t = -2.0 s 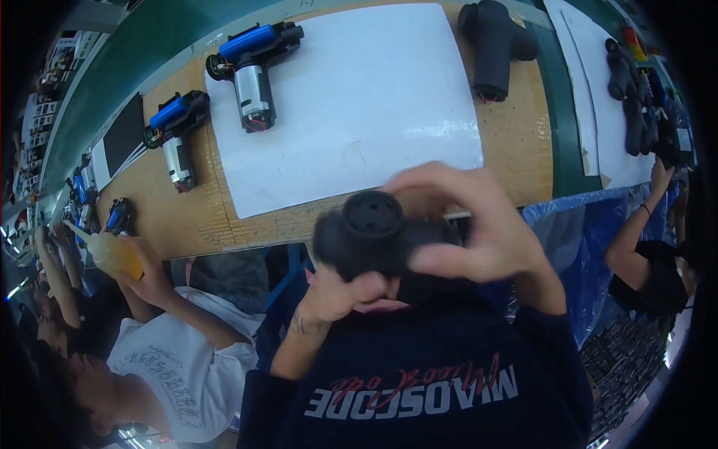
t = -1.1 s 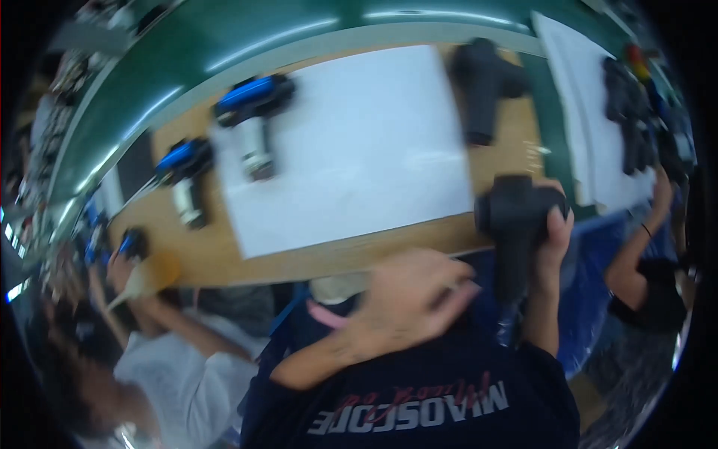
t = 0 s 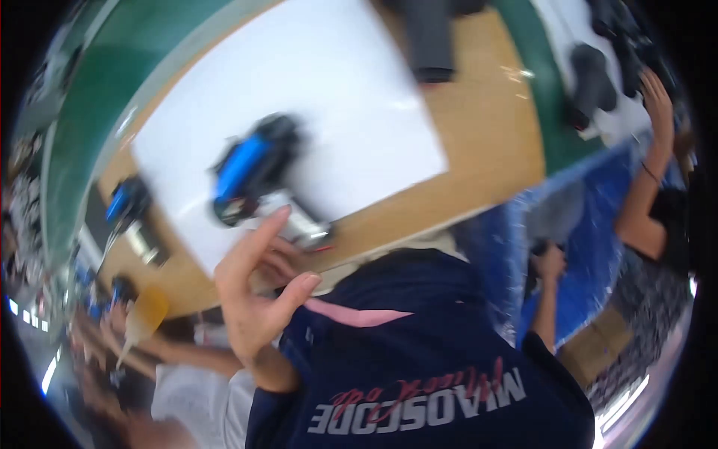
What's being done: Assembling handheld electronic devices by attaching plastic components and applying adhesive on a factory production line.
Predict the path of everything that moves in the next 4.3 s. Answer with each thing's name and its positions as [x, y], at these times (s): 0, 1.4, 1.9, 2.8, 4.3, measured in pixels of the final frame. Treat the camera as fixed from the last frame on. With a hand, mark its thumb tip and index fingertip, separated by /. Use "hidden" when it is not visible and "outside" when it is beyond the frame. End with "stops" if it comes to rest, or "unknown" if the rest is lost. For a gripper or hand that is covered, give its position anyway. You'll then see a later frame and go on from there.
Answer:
massage gun body with blue battery and motor: [264, 180] [268, 176] [278, 172] [280, 182] [364, 246]
black plastic half shell: [541, 249] [415, 188] [391, 216] [290, 178] [369, 238]
left hand: [292, 263]/[267, 223] [242, 205]/[214, 171] [253, 202]/[224, 168] [264, 204]/[236, 172] [403, 305]/[381, 271]
right hand: [533, 257]/[545, 242] [442, 243]/[396, 161] [434, 264]/[331, 178] [360, 235]/[238, 185] [367, 278]/[307, 196]

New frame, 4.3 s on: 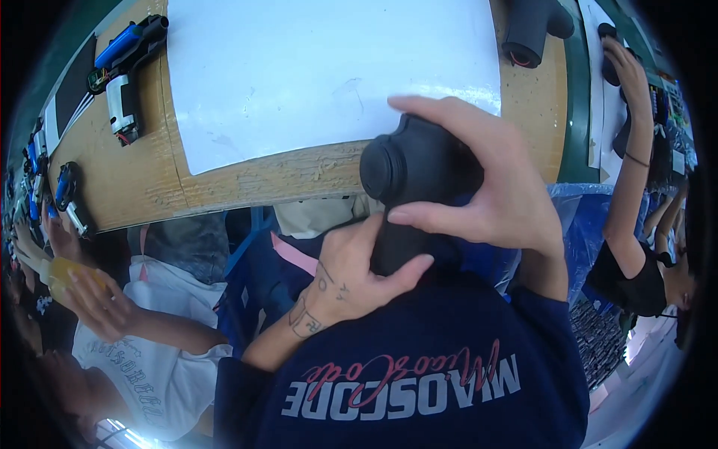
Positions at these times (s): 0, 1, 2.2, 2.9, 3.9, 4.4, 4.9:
massage gun body with blue battery and motor: [415, 180] [445, 209] [526, 145] [593, 99] stops
massage gun body with blue battery and motor: [72, 196] [72, 196] [72, 196] [185, 46] [348, 65] stops
black plastic half shell: [421, 174] [439, 207] [524, 145] hidden hidden hidden hidden
black plastic half shell: hidden hidden hidden hidden [548, 192] [542, 115] [490, 62]
left hand: [421, 262]/[402, 222] [470, 282]/[468, 240] [501, 232]/[493, 197] [230, 85]/[192, 38] [282, 74]/[288, 23] [285, 72]/[294, 16] [284, 65]/[292, 9]
right hand: [412, 214]/[397, 97] [445, 136]/[401, 169] [543, 133]/[534, 105] [546, 227]/[546, 229] [596, 167]/[591, 151] [547, 158]/[568, 131] [488, 102]/[519, 34]

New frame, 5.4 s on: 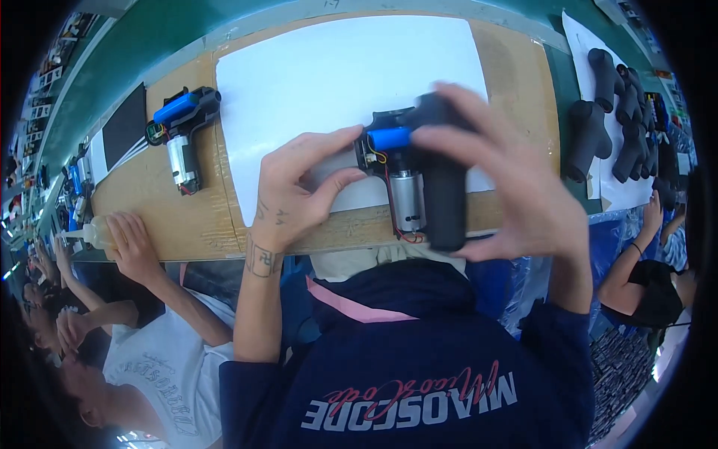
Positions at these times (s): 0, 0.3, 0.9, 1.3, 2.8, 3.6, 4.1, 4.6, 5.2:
massage gun body with blue battery and motor: [398, 163] [400, 165] [402, 164] [397, 157] [398, 269] [343, 218] [354, 170] [382, 195] [464, 198]
black plastic half shell: [443, 163] [405, 168] [404, 165] [399, 153] [396, 270] [345, 218] [357, 172] [386, 196] [459, 197]
left hand: [351, 174]/[356, 130] [355, 175]/[357, 133] [353, 172]/[356, 134] [354, 174]/[358, 137] [426, 306]/[425, 276] [346, 259]/[321, 206] [317, 206]/[375, 193] [350, 222]/[409, 227] [378, 247]/[383, 223]
right hand: [460, 228]/[437, 112] [441, 225]/[382, 145] [433, 237]/[376, 152] [430, 238]/[371, 154] [384, 227]/[393, 234] [357, 269]/[404, 210] [369, 205]/[374, 164] [354, 202]/[374, 135] [468, 201]/[464, 149]

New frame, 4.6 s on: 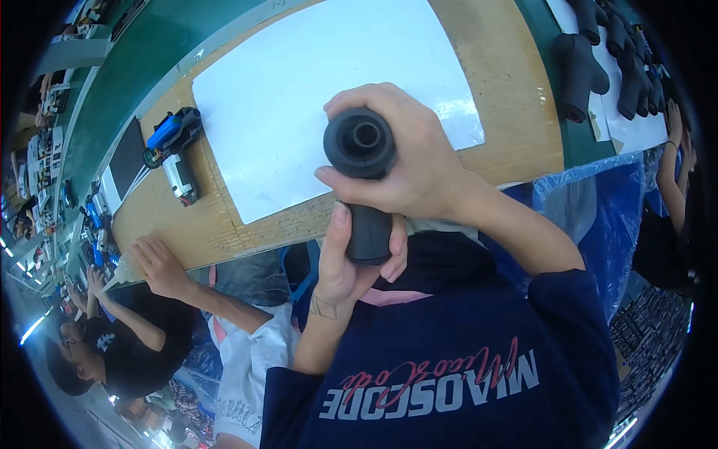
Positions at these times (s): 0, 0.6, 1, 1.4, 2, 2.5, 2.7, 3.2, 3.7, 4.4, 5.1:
massage gun body with blue battery and motor: [362, 168] [442, 157] [620, 129] [611, 137] [608, 126] stops
massage gun body with blue battery and motor: [174, 148] [174, 148] [174, 148] [183, 134] [341, 128] [362, 124] [362, 124] [366, 121] [365, 130] [362, 129] [375, 129]
black plastic half shell: [362, 168] [442, 157] [604, 138] [610, 140] hidden hidden hidden hidden hidden hidden hidden
black plastic half shell: hidden hidden hidden hidden [568, 279] [564, 288] [572, 282] [619, 265] [616, 262] [508, 177] [476, 111]
left hand: [332, 199]/[396, 196] [373, 223]/[376, 198] [194, 217]/[188, 208] [201, 151]/[164, 147] [324, 161]/[277, 116] [304, 177]/[279, 122] [305, 149]/[288, 97] [318, 141]/[315, 100] [304, 149]/[297, 113] [301, 150]/[289, 114] [326, 151]/[325, 110]
right hand: [332, 180]/[332, 112] [450, 159]/[440, 107] [639, 138]/[623, 113] [629, 141]/[630, 135] [550, 281]/[563, 277] [567, 267]/[579, 256] [582, 260]/[583, 255] [636, 241]/[639, 231] [651, 240]/[658, 208] [548, 235]/[561, 176] [481, 130]/[483, 61]

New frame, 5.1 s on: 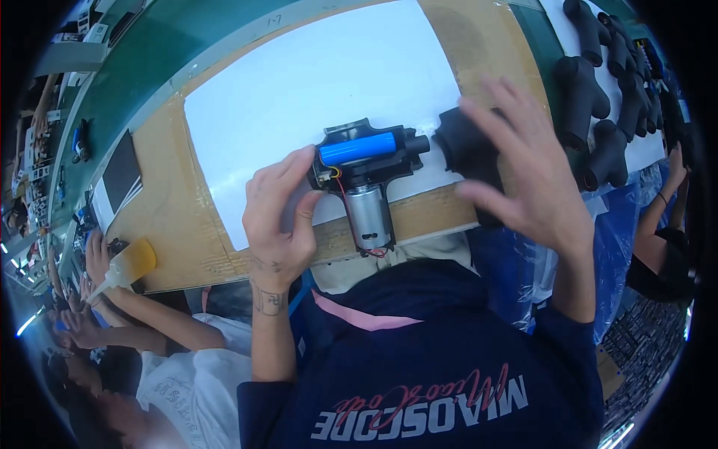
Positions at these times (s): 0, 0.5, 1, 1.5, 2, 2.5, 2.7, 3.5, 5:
massage gun body with blue battery and motor: [362, 174] [370, 174] [377, 180] [370, 178] [369, 182] [373, 175] [371, 176] [387, 170] [387, 172]
black plastic half shell: [471, 152] [488, 137] [471, 132] [407, 167] [381, 185] [386, 179] [398, 184] [454, 130] [394, 174]
left hand: [312, 191]/[310, 151] [314, 198]/[319, 150] [318, 196]/[324, 156] [325, 188]/[327, 148] [336, 194]/[332, 154] [342, 196]/[335, 153] [346, 196]/[340, 149] [353, 201]/[343, 155] [350, 199]/[339, 149]
right hand: [475, 171]/[482, 97] [492, 164]/[495, 89] [468, 201]/[475, 91] [429, 257]/[383, 127] [420, 262]/[349, 161] [420, 257]/[346, 153] [424, 277]/[367, 138] [450, 213]/[444, 86] [425, 257]/[360, 156]

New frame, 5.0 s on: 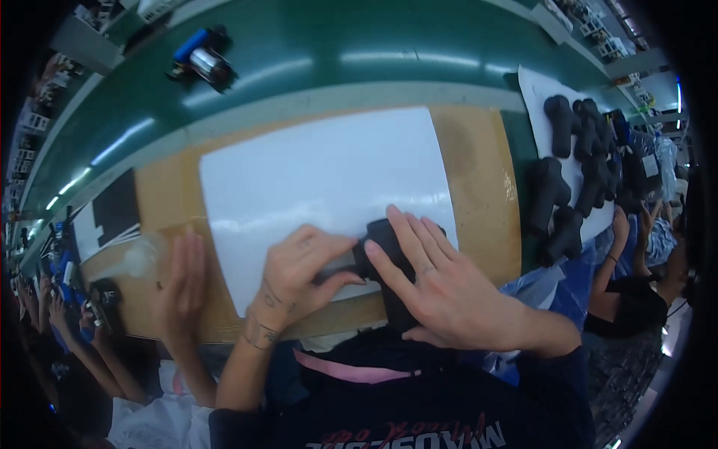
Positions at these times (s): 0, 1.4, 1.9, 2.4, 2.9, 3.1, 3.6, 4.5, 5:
massage gun body with blue battery and motor: [393, 264] [418, 276] [488, 153] [504, 166] [509, 156] stops
massage gun body with blue battery and motor: [203, 59] [203, 59] [295, 27] [315, 123] [326, 288] [329, 273] [340, 263] [352, 260] [297, 254]
black plastic half shell: [395, 264] [427, 280] [489, 152] [504, 174] hidden hidden hidden hidden hidden
squeeze bottle of amber glue: [146, 258] [146, 258] [146, 258] [146, 258] [162, 250] [166, 222] [443, 197] [444, 262] [555, 312]
left hand: [352, 278]/[352, 239] [437, 316]/[423, 286] [357, 49]/[332, 42] [347, 158]/[339, 150] [357, 344]/[349, 319] [306, 327]/[281, 296] [301, 297]/[295, 264] [303, 295]/[283, 269] [431, 327]/[427, 299]
right hand: [412, 328]/[373, 249] [452, 228]/[436, 243] [504, 98]/[509, 105] [477, 128]/[478, 117] [186, 272]/[164, 215] [202, 236]/[185, 185] [458, 242]/[457, 155] [488, 249]/[458, 217] [559, 341]/[547, 270]

